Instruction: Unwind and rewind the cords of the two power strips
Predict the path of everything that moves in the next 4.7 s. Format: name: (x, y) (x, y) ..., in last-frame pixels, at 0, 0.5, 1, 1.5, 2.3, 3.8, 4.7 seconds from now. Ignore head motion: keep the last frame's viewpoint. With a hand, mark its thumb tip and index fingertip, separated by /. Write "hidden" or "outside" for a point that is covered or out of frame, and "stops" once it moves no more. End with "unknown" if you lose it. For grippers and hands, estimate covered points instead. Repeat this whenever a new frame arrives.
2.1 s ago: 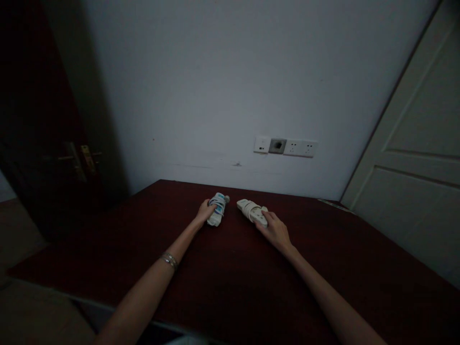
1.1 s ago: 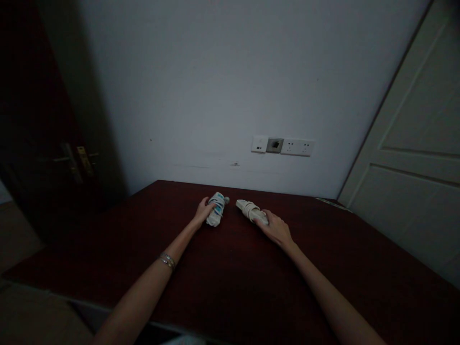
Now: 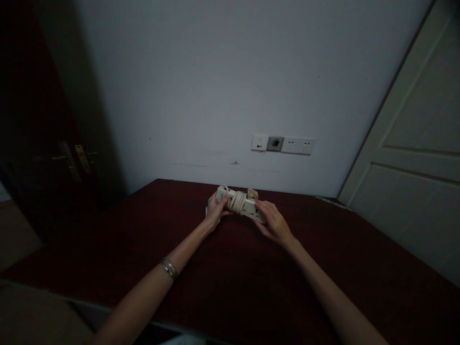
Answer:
cream-white power strip with cord: (240, 203) (238, 207) (243, 216) (243, 216) (243, 218) (242, 218) (250, 217)
left hand: (227, 194)/(223, 191) (226, 193)/(224, 195) (232, 200)/(230, 200) (233, 201)/(231, 200) (233, 202)/(230, 201) (245, 218)/(231, 195) (236, 222)/(239, 195)
right hand: (257, 221)/(255, 203) (262, 211)/(263, 200) (254, 209)/(254, 205) (255, 210)/(255, 207) (256, 213)/(256, 209) (252, 215)/(257, 212) (269, 203)/(271, 206)

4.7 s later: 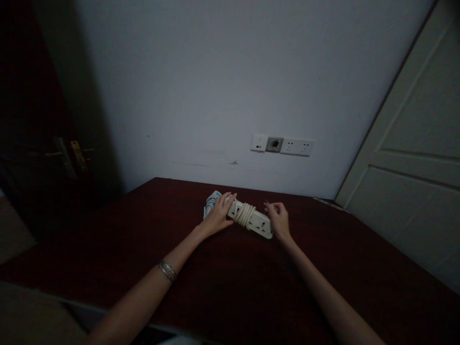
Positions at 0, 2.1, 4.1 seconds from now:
cream-white power strip with cord: (247, 217) (251, 206) (241, 190)
right hand: (267, 203)/(269, 207) (289, 198)/(290, 204) (309, 201)/(304, 202)

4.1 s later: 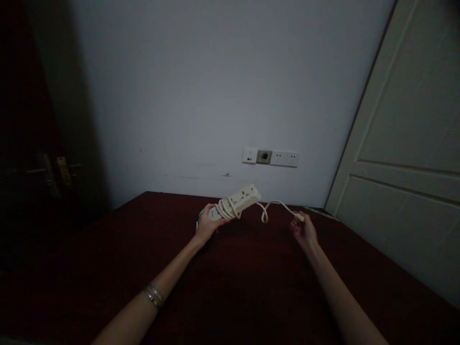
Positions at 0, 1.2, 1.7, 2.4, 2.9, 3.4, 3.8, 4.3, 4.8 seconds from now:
cream-white power strip with cord: (234, 203) (228, 227) (227, 225) (236, 216) (229, 205) (230, 212) (233, 213) (224, 211) (233, 206)
right hand: (299, 212)/(295, 213) (352, 224)/(345, 225) (371, 229)/(361, 229) (269, 210)/(267, 209) (253, 235)/(249, 218) (265, 232)/(262, 224) (284, 221)/(284, 213) (297, 214)/(298, 206) (291, 219)/(290, 213)

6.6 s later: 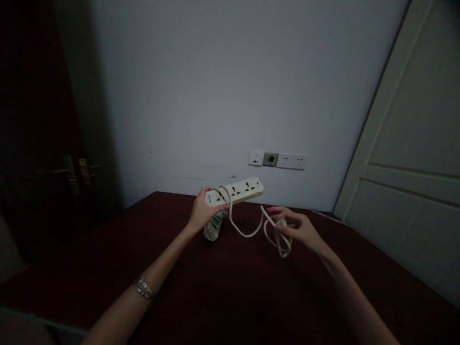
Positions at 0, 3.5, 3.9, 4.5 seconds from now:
cream-white power strip with cord: (234, 192) (172, 230) (170, 236) (173, 239)
left hand: (224, 207)/(214, 191) (163, 238)/(153, 227) (166, 241)/(153, 230) (167, 248)/(153, 238)

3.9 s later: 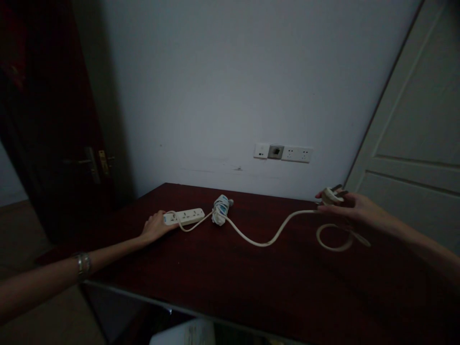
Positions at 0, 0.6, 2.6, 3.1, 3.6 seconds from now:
cream-white power strip with cord: (183, 217) (186, 219) (187, 220) (185, 217) (169, 229)
left hand: (178, 223)/(166, 214) (179, 229)/(166, 222) (219, 275)/(216, 284) (225, 229)/(222, 229) (253, 205)/(249, 205)
right hand: (316, 206)/(315, 199) (298, 209)/(297, 206) (369, 165)/(384, 168) unknown

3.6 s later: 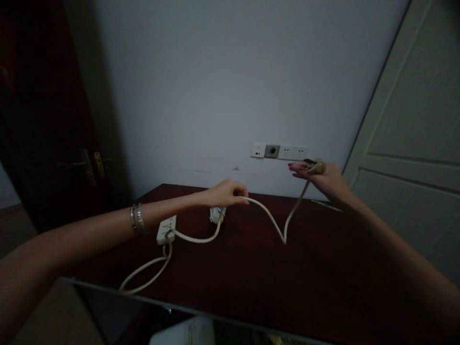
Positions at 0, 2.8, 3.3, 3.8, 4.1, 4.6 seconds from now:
cream-white power strip with cord: (167, 229) (121, 176) (186, 180) (229, 191) (236, 199) (232, 204)
left hand: (249, 203)/(245, 204) (143, 172)/(142, 165) (202, 167)/(201, 165) (247, 193)/(254, 179) (256, 206)/(257, 189) (249, 198)/(239, 172)

